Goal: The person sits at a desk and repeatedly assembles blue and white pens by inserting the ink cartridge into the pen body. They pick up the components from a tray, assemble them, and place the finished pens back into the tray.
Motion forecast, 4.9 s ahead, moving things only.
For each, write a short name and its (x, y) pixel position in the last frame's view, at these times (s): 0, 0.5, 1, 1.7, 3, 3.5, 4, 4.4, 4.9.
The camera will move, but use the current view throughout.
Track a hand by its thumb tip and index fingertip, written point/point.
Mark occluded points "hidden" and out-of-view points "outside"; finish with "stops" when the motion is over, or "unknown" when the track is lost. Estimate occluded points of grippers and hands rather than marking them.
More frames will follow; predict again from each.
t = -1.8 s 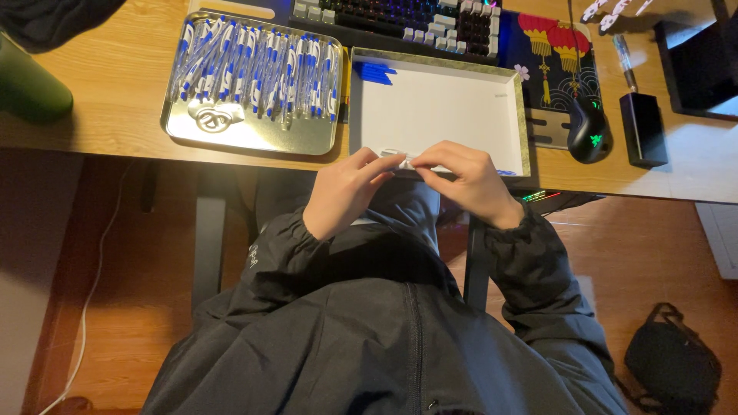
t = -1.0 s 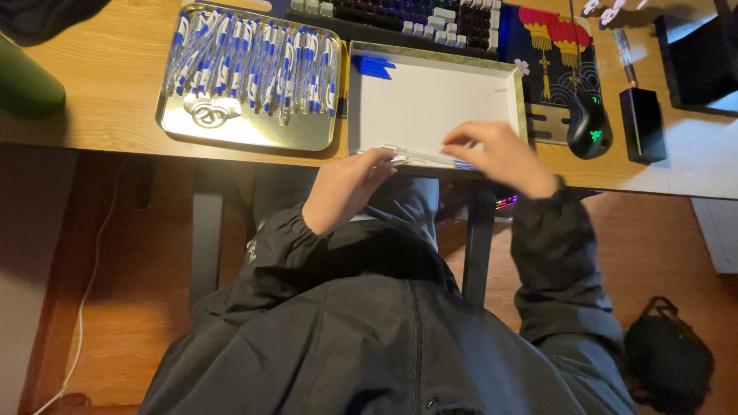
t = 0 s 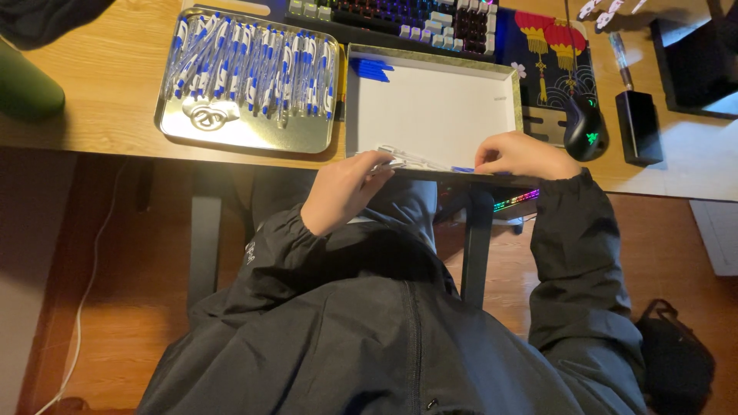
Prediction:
clear pen barrel with white clip: (374, 171) (371, 169) (364, 167) (360, 179) (367, 179) (340, 158) stops
thin blue ink cartridge: (473, 171) (478, 138) (468, 126) (429, 143) (426, 165) (386, 140) hidden hidden hidden
left hand: (388, 173)/(392, 160) (381, 169)/(398, 148) (381, 164)/(389, 147) (390, 170)/(398, 163) (387, 172)/(395, 166) (364, 152)/(368, 126) (357, 150)/(361, 127) (359, 150)/(363, 127) (362, 154)/(368, 143)
right hand: (474, 176)/(480, 171) (482, 147)/(473, 135) (456, 132)/(457, 115) (435, 145)/(436, 137) (430, 170)/(419, 165) (420, 91)/(398, 87) (377, 92)/(380, 85) (376, 81)/(372, 73) (375, 84)/(369, 75)

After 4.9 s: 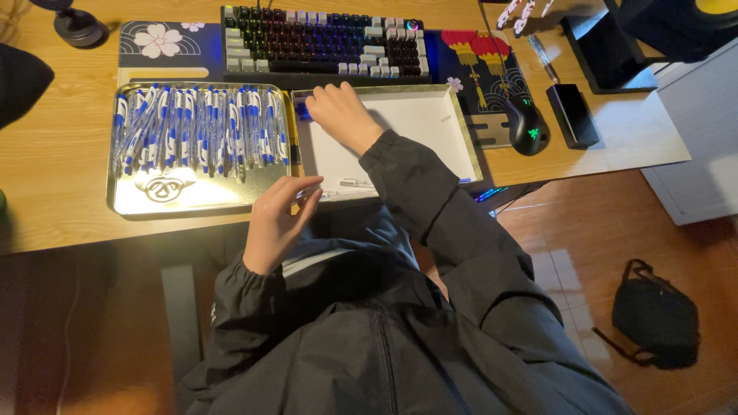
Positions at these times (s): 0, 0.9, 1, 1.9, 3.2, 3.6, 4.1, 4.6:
clear pen barrel with white clip: (296, 202) (322, 205) (330, 208) (332, 223) (339, 215) (341, 218) (338, 224) (354, 230)
blue pen plunger cap: hidden (367, 184) (372, 187) (374, 208) (357, 197) (361, 204) (366, 213) (371, 223)
left hand: (322, 192)/(326, 181) (347, 200)/(348, 189) (356, 204)/(357, 193) (363, 214)/(365, 209) (353, 212)/(358, 186) (354, 212)/(361, 190) (355, 215)/(364, 203) (375, 236)/(373, 208)
right hand: (327, 115)/(319, 108) (355, 196)/(355, 183) (358, 196)/(360, 185) (380, 205)/(379, 199) outside outside (484, 291)/(492, 262) (418, 193)/(402, 189)

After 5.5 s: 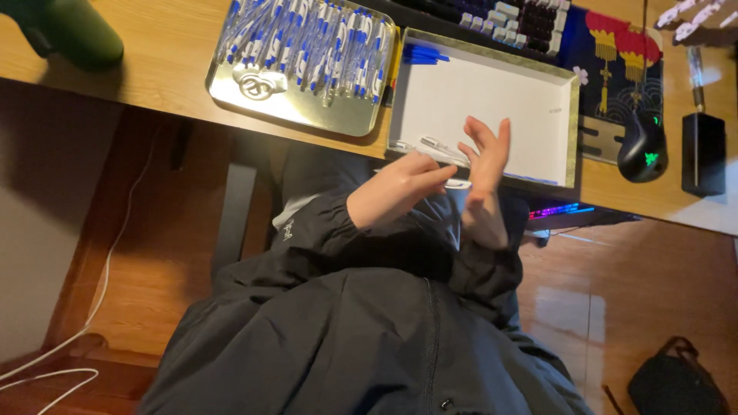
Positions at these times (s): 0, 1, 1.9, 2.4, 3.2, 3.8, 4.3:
clear pen barrel with white clip: (424, 179) (384, 49) (392, 63) stops
clear pen barrel with white clip: (447, 151) (447, 151) (447, 151) (458, 162) (422, 175) stops
left hand: (443, 187)/(452, 175) (386, 67)/(398, 42) (389, 68)/(396, 44) (442, 156)/(432, 152) (455, 183)/(463, 165) (449, 177)/(454, 164) (446, 179)/(452, 168)
right hand: (480, 199)/(506, 122) (544, 179)/(543, 123) (636, 132)/(625, 124) (576, 123)/(570, 127) (486, 151)/(485, 143) (464, 179)/(458, 172) (466, 177)/(458, 171)

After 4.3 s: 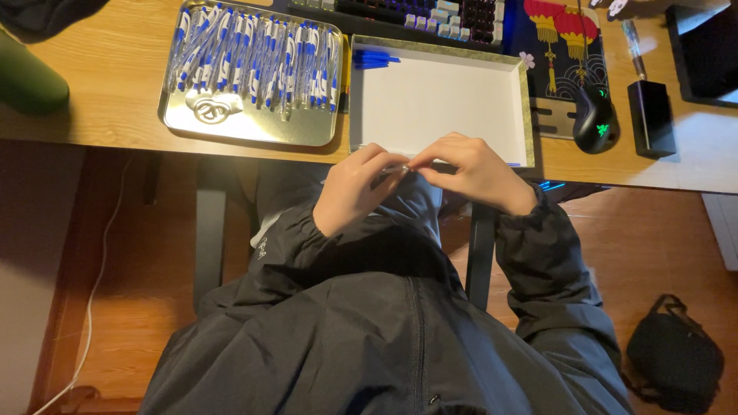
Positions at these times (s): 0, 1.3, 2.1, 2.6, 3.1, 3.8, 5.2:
clear pen barrel with white clip: (381, 174) (375, 175) (379, 173) (377, 172) (374, 169) (364, 167) (360, 163)
thin blue ink cartridge: hidden (488, 164) (493, 151) (445, 154) (437, 153) (410, 155) hidden
left hand: (402, 175)/(406, 163) (398, 172)/(401, 162) (399, 171)/(402, 159) (398, 168)/(406, 160) (401, 162)/(401, 161) (394, 159)/(394, 155) (388, 153)/(384, 148)
right hand: (419, 170)/(410, 165) (503, 165)/(507, 163) (507, 154)/(505, 151) (468, 149)/(456, 149) (472, 148)/(457, 150) (448, 151)/(436, 151) (412, 119)/(396, 108)

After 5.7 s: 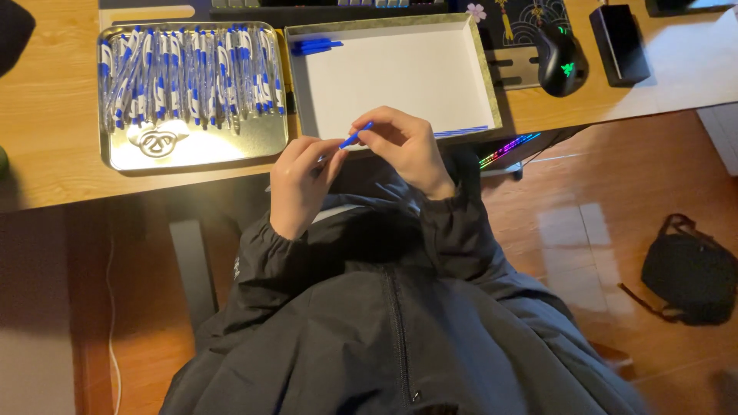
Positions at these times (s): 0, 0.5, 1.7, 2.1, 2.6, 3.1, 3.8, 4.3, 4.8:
clear pen barrel with white clip: (316, 161) (315, 163) (332, 153) (334, 153) (331, 154) (349, 166) (345, 158) (349, 166) (340, 161)
blue pen plunger cap: (355, 136) (351, 141) (366, 141) (361, 143) (359, 144) (387, 161) (383, 149) (382, 158) (375, 157)
left hand: (343, 149)/(344, 145) (340, 151)/(341, 144) (333, 152)/(336, 144) (334, 151)/(337, 145) (332, 154)/(335, 146) (353, 166)/(356, 162) (346, 161)/(350, 150) (357, 163)/(360, 159) (346, 164)/(349, 155)
right hand: (359, 134)/(351, 125) (351, 143)/(348, 134) (377, 137)/(376, 131) (367, 142)/(365, 134) (370, 141)/(358, 135) (361, 167)/(373, 100) (381, 163)/(395, 92) (356, 171)/(374, 100) (360, 170)/(367, 106)

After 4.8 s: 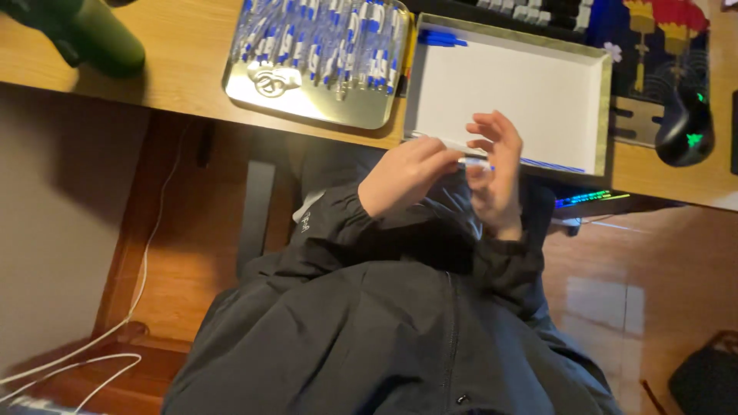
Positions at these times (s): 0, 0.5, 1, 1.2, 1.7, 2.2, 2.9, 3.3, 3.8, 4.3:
clear pen barrel with white clip: (450, 159) (304, 27) (313, 25) (293, 8) (308, 26) (309, 43) hidden hidden hidden hidden
left hand: (455, 164)/(461, 156) (306, 26)/(302, 21) (322, 30)/(308, 36) (300, 10)/outside (293, 8)/outside (314, 41)/(316, 30) (389, 89)/(400, 98) (478, 161)/(492, 158) (463, 151)/(478, 144) (449, 167)/(450, 140)
right hand: (472, 173)/(497, 115) (514, 143)/(537, 111) (514, 143)/(529, 112) (517, 142)/(532, 114) (519, 143)/(532, 115) (520, 137)/(532, 110) (618, 98)/(611, 98) (570, 173)/(573, 172) (566, 162)/(578, 165) (539, 194)/(548, 185)

